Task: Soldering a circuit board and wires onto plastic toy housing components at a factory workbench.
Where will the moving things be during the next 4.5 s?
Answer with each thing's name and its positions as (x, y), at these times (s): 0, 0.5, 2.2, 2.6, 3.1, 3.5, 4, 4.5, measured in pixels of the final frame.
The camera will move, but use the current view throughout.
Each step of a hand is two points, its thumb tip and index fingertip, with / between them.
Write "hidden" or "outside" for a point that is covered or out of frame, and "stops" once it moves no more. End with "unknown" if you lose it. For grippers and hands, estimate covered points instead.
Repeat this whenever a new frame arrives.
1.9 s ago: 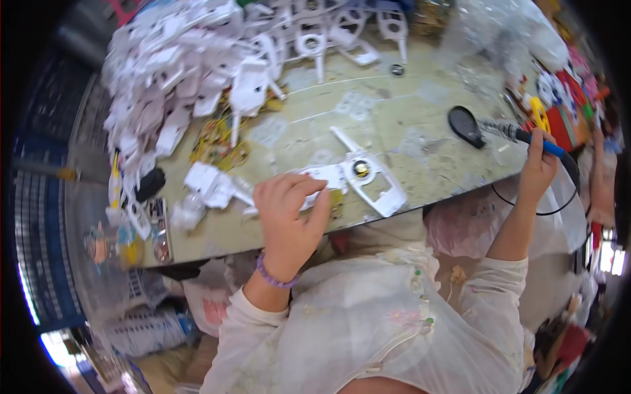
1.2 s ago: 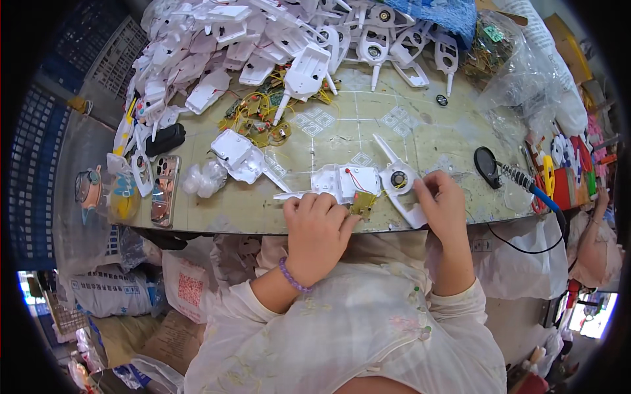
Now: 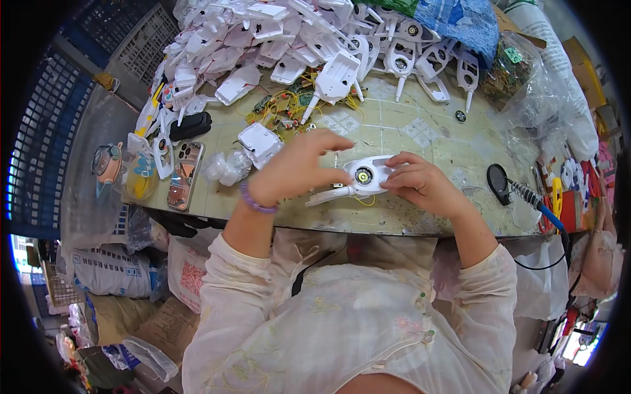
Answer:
white front shell with speaker: (367, 175) (309, 270) hidden hidden hidden hidden hidden hidden
white back shell with battery box: (361, 189) (322, 280) hidden hidden hidden hidden hidden hidden
white back shell with battery box: (260, 145) (260, 145) (374, 166) (352, 185) (371, 195) stops
green circuit board with yellow wires: hidden hidden (282, 123) (280, 131) (368, 163) (405, 159) (408, 179) (417, 175)
left hand: (354, 186)/(352, 149) (286, 286)/(317, 228) (281, 145)/(281, 136) (282, 131)/(281, 126) (350, 136)/(359, 142) (394, 142)/(394, 142) (372, 189)/(373, 178) (376, 212)/(375, 168)
right hand: (397, 193)/(385, 186) (448, 152)/(443, 142) (342, 121)/(337, 123) (332, 147)/(331, 137) (378, 164)/(372, 150) (426, 156)/(419, 145) (411, 167)/(407, 159) (390, 198)/(391, 189)

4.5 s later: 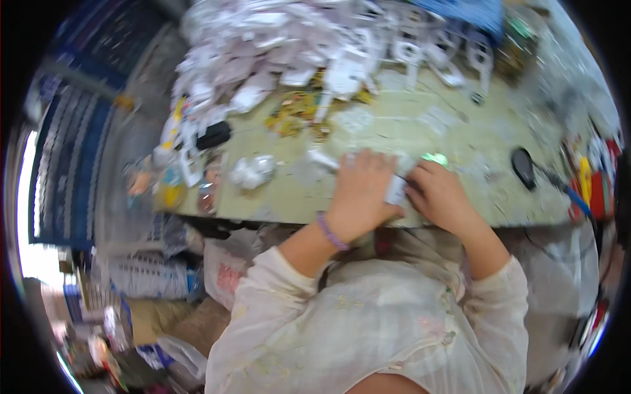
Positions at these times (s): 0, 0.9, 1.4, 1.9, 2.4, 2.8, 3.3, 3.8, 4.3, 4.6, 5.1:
green circuit board with yellow wires: (435, 160) (435, 160) (435, 160) (435, 160) (435, 160) (435, 160) (435, 160) (435, 160) (430, 162) (423, 168) (424, 173)
white back shell with red wires: (345, 76) (345, 76) (368, 78) (364, 109) (394, 188) (404, 196) (404, 200) (401, 203) (414, 208) stops
left hand: (398, 206)/(393, 160) (253, 120)/(251, 102) (359, 88)/(358, 57) (360, 127)/(355, 94) (369, 206)/(378, 197) (394, 196)/(410, 192) (407, 187)/(406, 181) (410, 190)/(412, 184) (409, 187)/(411, 181) (404, 190)/(405, 185) (405, 194)/(408, 189)
right hand: (411, 190)/(411, 181) (416, 210)/(416, 202) (420, 204)/(421, 198) (421, 202)/(420, 196) (434, 207)/(436, 201) (432, 207)/(435, 199) (429, 195)/(431, 185) (424, 201)/(427, 197) (426, 176)/(440, 159) (420, 180)/(428, 157) (573, 191)/(574, 190)

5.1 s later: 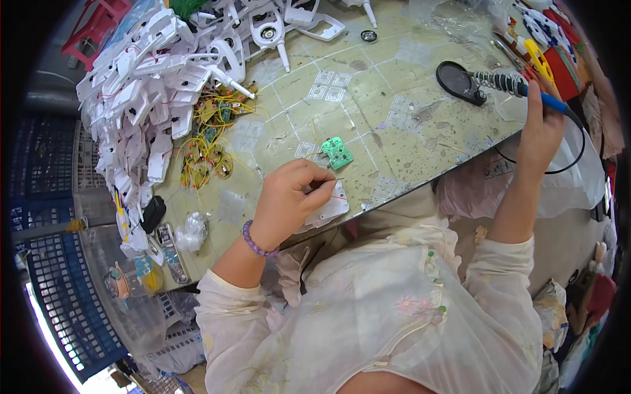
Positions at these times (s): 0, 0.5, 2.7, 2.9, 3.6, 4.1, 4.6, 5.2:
blue-handled soldering iron: (521, 89) (518, 154) (410, 142) (413, 142) (420, 135) (431, 136) (426, 136) (421, 138)
white back shell with red wires: (328, 205) (328, 205) (328, 205) (328, 205) (328, 205) (328, 205) (348, 199) (352, 196)
left hand: (327, 186)/(328, 178) (340, 169)/(338, 164) unknown
right hand: (532, 85)/(532, 83) (543, 157)/(548, 153) (452, 160)/(449, 147) (457, 159)/(453, 146) (466, 154)/(458, 143) (474, 147)/(466, 137) (466, 150)/(460, 137) (465, 152)/(458, 141)

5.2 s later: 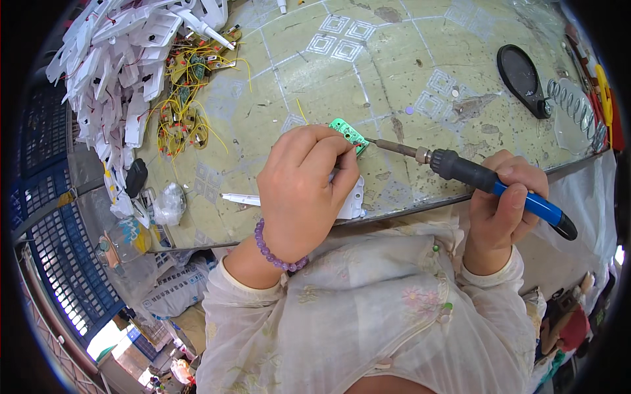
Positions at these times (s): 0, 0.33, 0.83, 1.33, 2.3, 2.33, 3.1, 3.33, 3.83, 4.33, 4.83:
blue-handled soldering iron: (466, 172) (475, 165) (441, 196) (439, 197) (434, 198) (434, 197) (440, 190) (454, 179) (595, 228) (616, 164) (594, 130)
green circuit board with yellow wires: (349, 137) (340, 151) (340, 151) (341, 151) (341, 151) (341, 151) (340, 151) (339, 151) (335, 152) (342, 154) (323, 154)
white back shell with red wires: (349, 200) (318, 200) (306, 199) stops
left hand: (341, 151)/(341, 147) (330, 167)/(330, 158) (330, 167)/(328, 162) (332, 167)/(331, 162) (331, 170)/(331, 165) (331, 169)/(331, 164) (331, 171)/(331, 166) (330, 169)/(329, 165) (332, 178)/(332, 169) (341, 173)/(335, 131) (331, 176)/(319, 127)
right hand: (513, 194)/(507, 170) (523, 188)/(514, 163) (486, 230)/(483, 194) unknown

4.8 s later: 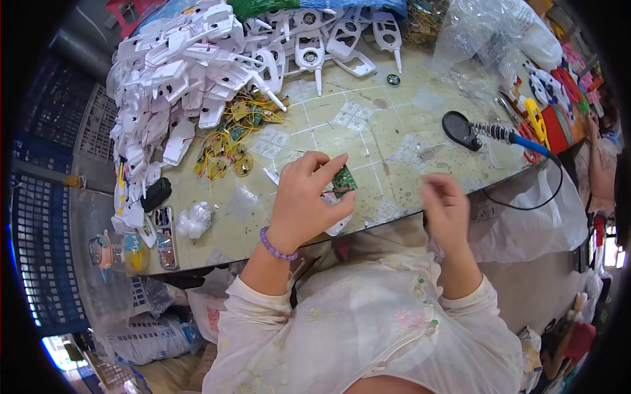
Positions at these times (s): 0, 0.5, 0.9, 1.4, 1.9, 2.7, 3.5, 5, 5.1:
blue-handled soldering iron: (505, 135) (505, 135) (505, 135) (505, 135) (505, 135) (505, 135) (507, 134) (429, 188) (425, 186)
green circuit board with yellow wires: (343, 180) (316, 205) (312, 205) (304, 206) (303, 207) hidden hidden hidden hidden
white front shell with speaker: (310, 52) (310, 52) (310, 52) (310, 52) (310, 53) (373, 141) (367, 180) stops
left hand: (346, 197)/(343, 162) (315, 224)/(312, 189) (310, 223)/(308, 188) (301, 199)/(301, 174) (298, 191)/(300, 181) (314, 201)/(313, 195) (349, 204)/(344, 203) (350, 192)/(349, 186) (351, 194)/(350, 187)
right hand: (429, 187)/(431, 176) (349, 177)/(346, 157) (340, 189)/(333, 179) (294, 191)/(286, 184) (330, 88)/(320, 82) (327, 80)/(324, 84) (522, 136)/(524, 134) (464, 211)/(459, 199) (461, 211)/(456, 198)

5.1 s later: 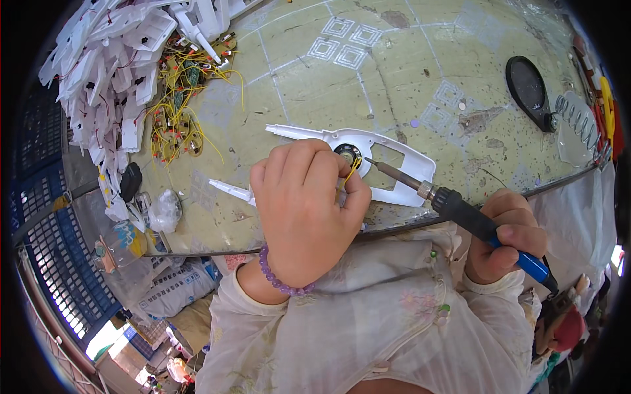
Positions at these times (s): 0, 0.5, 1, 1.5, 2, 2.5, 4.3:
blue-handled soldering iron: (465, 215) (457, 212) (456, 213) (464, 219) (483, 210) (490, 211) (438, 211)
left hand: (344, 178)/(341, 171) (343, 182)/(342, 178) (347, 181)/(344, 178) (345, 180)/(343, 177) (350, 179)/(342, 174) (347, 189)/(343, 184) (350, 176)/(345, 179)
right hand: (503, 273)/(505, 230) (487, 273)/(494, 227) (484, 270)/(491, 228) (492, 273)/(497, 232) (515, 264)/(517, 225) (524, 261)/(526, 221) (453, 242)/(474, 227)

